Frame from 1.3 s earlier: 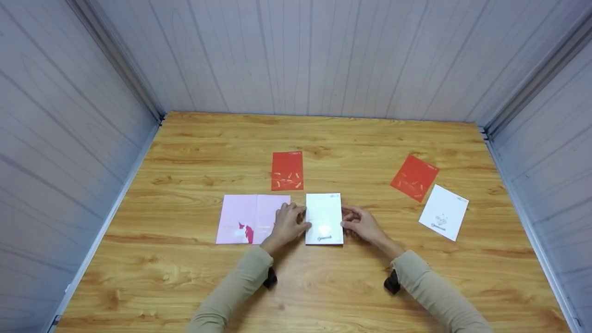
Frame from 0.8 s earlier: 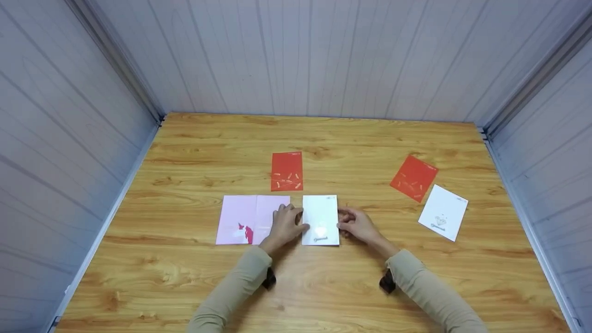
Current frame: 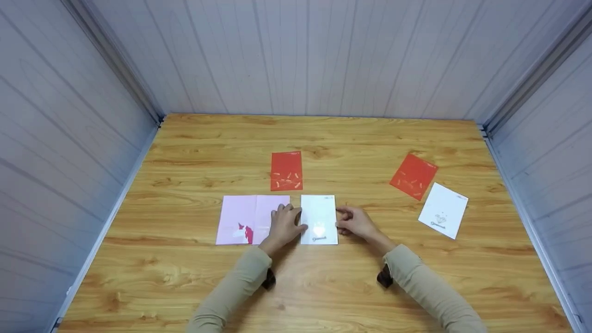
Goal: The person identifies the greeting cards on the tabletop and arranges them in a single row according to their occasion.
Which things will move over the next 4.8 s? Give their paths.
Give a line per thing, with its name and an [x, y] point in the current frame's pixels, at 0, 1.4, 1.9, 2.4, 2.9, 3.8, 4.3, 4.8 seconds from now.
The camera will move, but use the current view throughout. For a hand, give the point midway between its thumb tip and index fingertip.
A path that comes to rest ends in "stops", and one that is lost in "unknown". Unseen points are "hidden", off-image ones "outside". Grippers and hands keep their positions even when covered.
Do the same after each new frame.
left hand: [302, 217] [324, 207] [341, 206] [357, 209] [371, 211] [395, 217] [408, 215] [422, 217]
right hand: [333, 214] [379, 204] [403, 203] [430, 207] [456, 212] [466, 220] stops

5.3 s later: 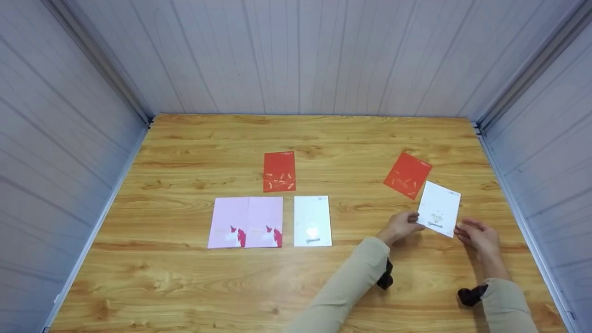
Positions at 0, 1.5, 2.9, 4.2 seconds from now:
white greeting card: [438, 209] [438, 210] [403, 207] [369, 205]
left hand: [419, 219] [415, 221] [383, 204] [348, 202]
right hand: [457, 220] [450, 219] [417, 208] [385, 204]

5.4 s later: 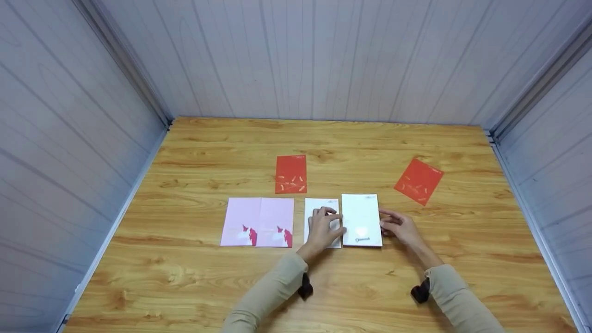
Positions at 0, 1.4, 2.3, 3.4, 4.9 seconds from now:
left hand: [342, 220] [339, 227] [339, 224] [270, 181] [271, 182]
right hand: [377, 215] [373, 218] [375, 213] [362, 182] [306, 183]

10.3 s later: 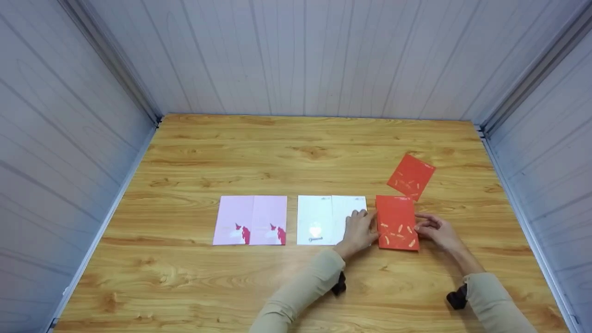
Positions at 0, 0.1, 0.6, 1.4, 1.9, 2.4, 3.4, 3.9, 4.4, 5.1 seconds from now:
left hand: [377, 221] [376, 221] [376, 222] [376, 224] [378, 199] [381, 186] [397, 185] [395, 181] [397, 181] [402, 181]
right hand: [413, 219] [412, 220] [411, 221] [411, 221] [428, 203] [435, 192] [430, 186] stops

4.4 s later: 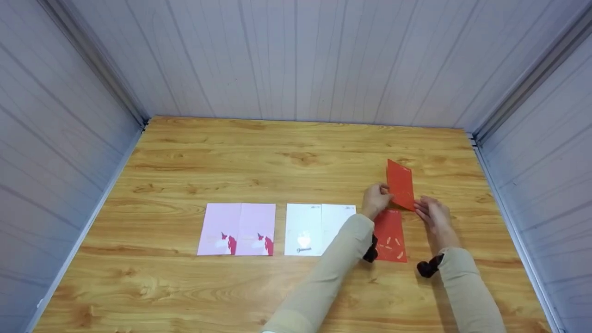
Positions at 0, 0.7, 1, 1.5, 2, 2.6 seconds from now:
red greeting card with gold pattern: [400, 185] [409, 184] [418, 192] [426, 208] [432, 220] [427, 233]
left hand: [388, 190] [393, 191] [399, 196] [406, 212] [413, 225] [408, 240]
right hand: [420, 197] [419, 196] [428, 195] [437, 205] [444, 219] [440, 230]

